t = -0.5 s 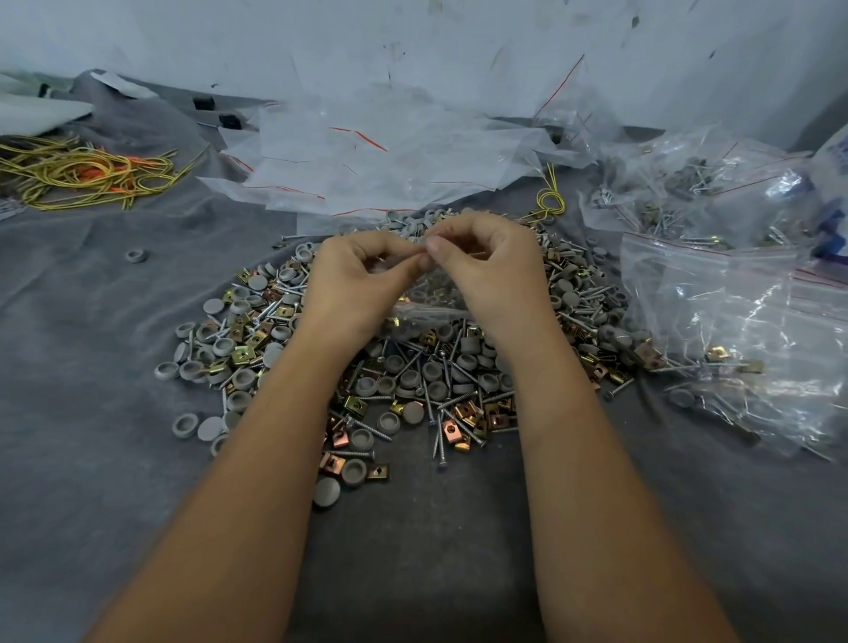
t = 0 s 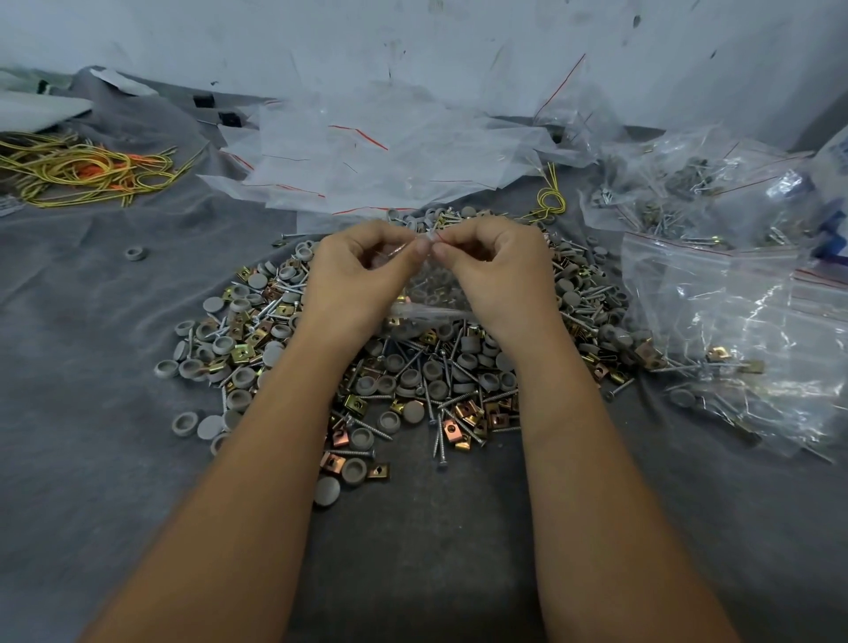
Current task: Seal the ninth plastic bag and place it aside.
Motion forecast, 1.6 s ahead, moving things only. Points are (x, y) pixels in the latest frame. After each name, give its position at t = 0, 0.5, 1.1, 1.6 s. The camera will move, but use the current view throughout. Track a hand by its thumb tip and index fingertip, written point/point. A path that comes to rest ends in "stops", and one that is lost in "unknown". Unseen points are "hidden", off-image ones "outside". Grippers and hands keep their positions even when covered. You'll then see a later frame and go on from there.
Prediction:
small clear zip bag with hardware: (424, 284) (410, 279) (413, 260) (559, 202)
left hand: (429, 245)/(429, 243) (395, 222)/(395, 229) (357, 195)/(364, 207) (540, 252)/(535, 219)
right hand: (430, 246)/(427, 239) (422, 256)/(419, 252) (454, 218)/(462, 229) (585, 170)/(589, 162)

